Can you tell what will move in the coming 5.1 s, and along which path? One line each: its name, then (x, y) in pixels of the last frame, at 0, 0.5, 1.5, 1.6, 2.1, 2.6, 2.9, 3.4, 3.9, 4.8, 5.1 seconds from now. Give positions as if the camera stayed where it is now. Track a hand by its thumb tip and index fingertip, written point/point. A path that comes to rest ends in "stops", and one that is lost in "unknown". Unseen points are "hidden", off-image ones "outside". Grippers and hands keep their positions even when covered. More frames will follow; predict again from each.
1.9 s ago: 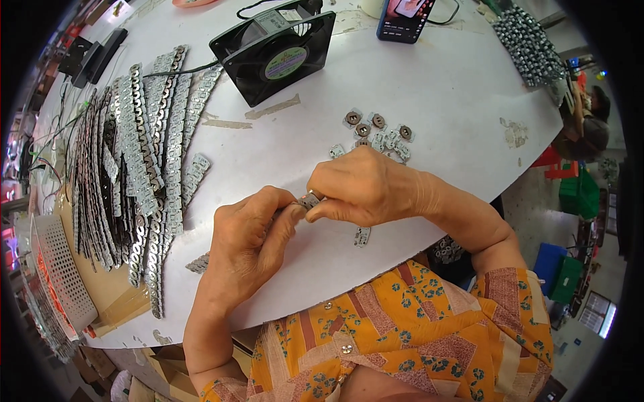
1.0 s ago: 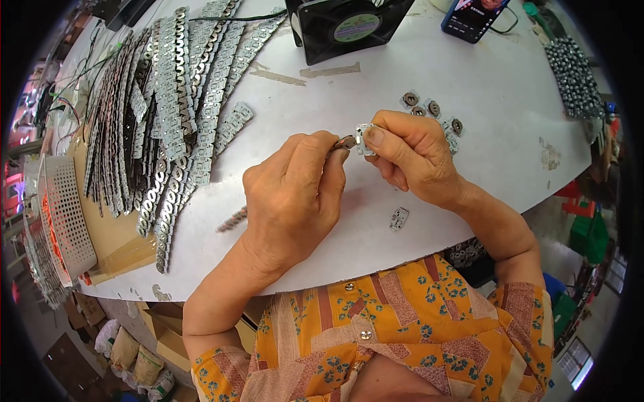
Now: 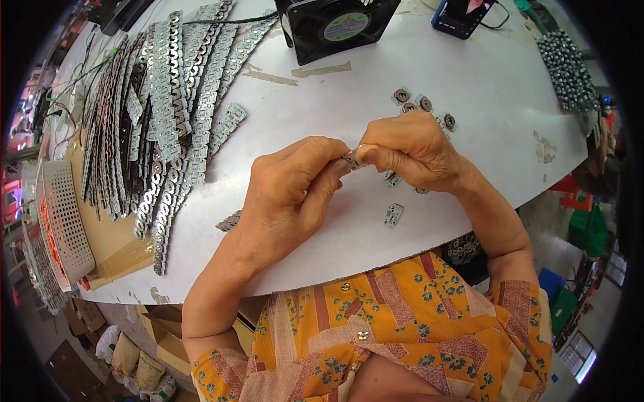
strip of small circuit boards: (290, 191) (301, 184) (286, 164) (296, 176) (296, 190) (294, 178) (286, 179) (288, 171) (313, 200) (297, 173) (300, 179)
left hand: (345, 167)/(339, 160) (337, 161)/(341, 167) (317, 158)/(337, 123) (320, 163)/(342, 130) (336, 180)/(334, 179) (331, 161)/(336, 143) (320, 150)/(330, 136) (316, 158)/(334, 135) (340, 180)/(344, 175) (319, 158)/(321, 143) (328, 159)/(339, 142)
right hand: (358, 154)/(373, 158) (363, 135)/(378, 170) (363, 143)/(379, 151) (365, 140)/(379, 141) (359, 181)/(373, 173) (366, 128)/(373, 160) (360, 139)/(372, 161) (361, 147)/(372, 151) (363, 180)/(370, 175) (359, 136)/(370, 161) (357, 138)/(370, 163)

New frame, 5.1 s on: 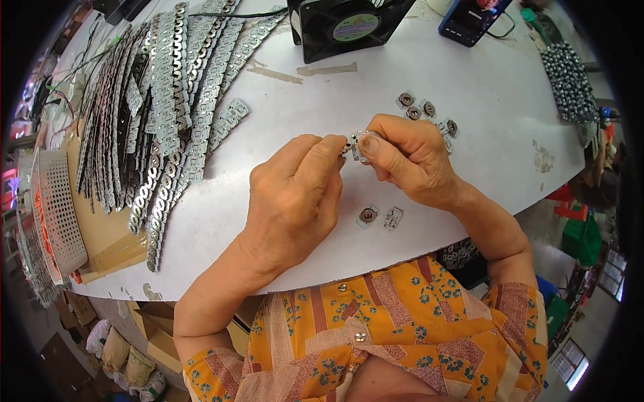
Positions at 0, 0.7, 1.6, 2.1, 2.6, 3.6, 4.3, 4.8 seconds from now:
strip of small circuit boards: (302, 179) (289, 164) (325, 223) (310, 176) (309, 171) (320, 162) (311, 199) (336, 204)
left hand: (331, 160)/(344, 142) (314, 159)/(333, 129) (347, 196)/(346, 204) (334, 164)/(344, 145) (328, 162)/(340, 147) (325, 159)/(331, 147) (338, 190)/(339, 186) (348, 173)/(348, 183)
right hand: (362, 140)/(374, 165) (365, 146)/(371, 154) (368, 191)/(380, 201) (364, 145)/(369, 163) (361, 138)/(370, 161) (363, 161)/(377, 162) (355, 192)/(377, 181) (366, 155)/(383, 189)

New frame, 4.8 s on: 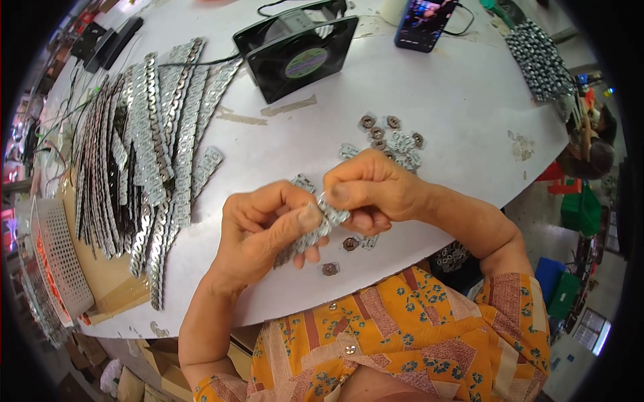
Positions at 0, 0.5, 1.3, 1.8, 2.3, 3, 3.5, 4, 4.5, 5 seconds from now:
strip of small circuit boards: (307, 236) (283, 206) (274, 199) (291, 219) (309, 229) (286, 203) (303, 192) (305, 203) (319, 225) (287, 188)
small circuit board piece: hidden (331, 166) (328, 170) (396, 254) stops
left hand: (313, 207)/(316, 215) (300, 195)/(306, 170) (288, 189)/(295, 169) (304, 205)/(306, 198) (308, 202)/(312, 209) (300, 187)/(298, 162) (302, 191)/(302, 180) (300, 197)/(315, 182) (315, 203)/(319, 220) (291, 184)/(297, 171)
right hand: (327, 188)/(349, 216) (330, 164)/(341, 185) (328, 169)/(346, 186) (325, 196)/(338, 196) (330, 190)/(346, 216) (324, 173)/(338, 189) (326, 164)/(340, 183) (334, 181)/(339, 183) (330, 190)/(350, 213) (320, 152)/(333, 181)

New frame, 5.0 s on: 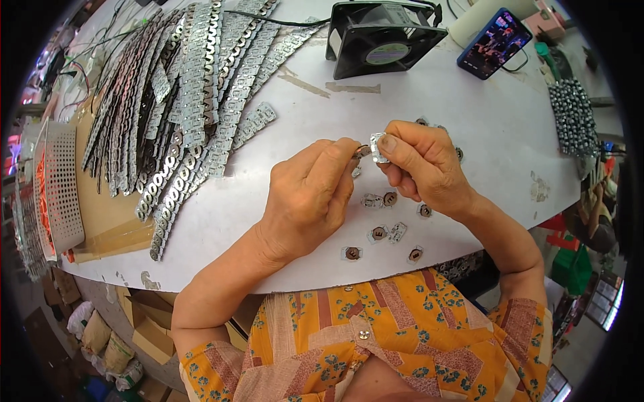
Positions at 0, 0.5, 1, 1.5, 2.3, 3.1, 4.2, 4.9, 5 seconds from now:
strip of small circuit boards: (342, 163) (343, 160) (354, 169) (355, 171) (340, 152) (352, 166) (348, 153) (345, 147) (350, 159)
left hand: (346, 161)/(359, 149) (341, 166)/(352, 152) (348, 175)/(358, 165) (351, 180)/(347, 185) (333, 158)/(343, 146) (350, 174)/(357, 167) (339, 162)/(349, 147) (332, 153)/(340, 142) (337, 159)/(347, 150)
right hand: (383, 138)/(386, 169) (377, 135)/(381, 164) (377, 155)/(383, 167) (368, 176)/(379, 177) (370, 144)/(380, 170) (368, 164)/(382, 171) (370, 145)/(380, 168) (364, 154)/(378, 162) (371, 148)/(384, 156)

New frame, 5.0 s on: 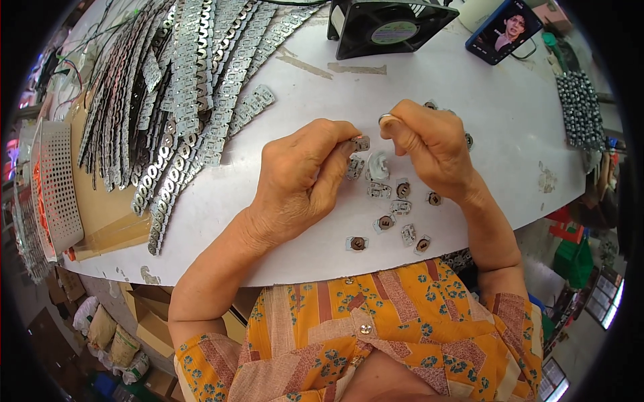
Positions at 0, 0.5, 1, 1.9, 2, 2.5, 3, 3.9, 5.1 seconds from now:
strip of small circuit boards: (357, 144) (363, 151) (352, 134) (353, 126) (369, 138) (371, 146) (374, 144) (379, 133) hidden
heap of small circuit board pieces: (450, 126) (450, 126) (450, 126) (450, 126) (450, 126) (450, 126) (450, 126) (450, 126) (509, 211)
left hand: (343, 144)/(354, 134) (358, 154)/(359, 162) (347, 140)/(354, 126) (344, 127)/(360, 114) (350, 136)/(366, 122) (359, 135)/(364, 131) (359, 134)/(366, 130) (369, 154)/(362, 133) (494, 238)/(525, 181)
right hand: (380, 132)/(394, 141) (376, 157)/(393, 170) (386, 115)/(385, 149) (375, 141)/(385, 149) (380, 133)/(389, 140) (378, 125)/(378, 161) (388, 115)/(379, 166) (392, 113)/(388, 160) (516, 187)/(515, 171)

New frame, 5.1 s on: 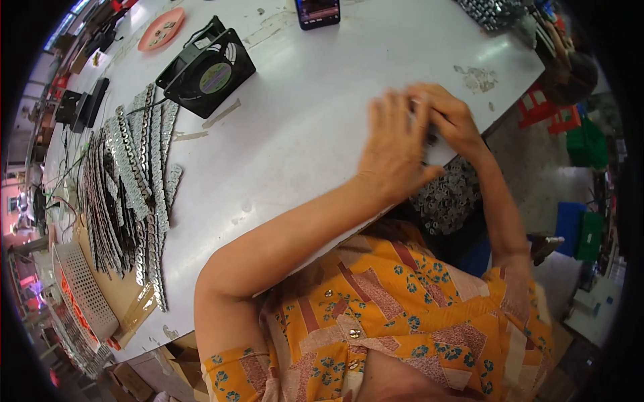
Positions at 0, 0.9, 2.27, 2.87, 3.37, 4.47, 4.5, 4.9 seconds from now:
strip of small circuit boards: hidden (130, 163) (304, 232) stops
strip of circuit boards with round metal contacts: hidden hidden hidden (127, 179) (147, 207) (166, 221) (163, 218) (134, 169)
left hand: (438, 171)/(419, 96) (163, 173)/(155, 174) (281, 268)/(278, 250) (153, 167)/(150, 168) (148, 243)/(146, 235) (152, 250)/(155, 227) (150, 246)/(153, 224) (140, 201)/(134, 180)
right hand: (426, 109)/(415, 95) (444, 106)/(433, 104) (413, 102)/(404, 104) (391, 108)/(383, 112) (389, 108)/(381, 114) (384, 109)/(378, 111) stops

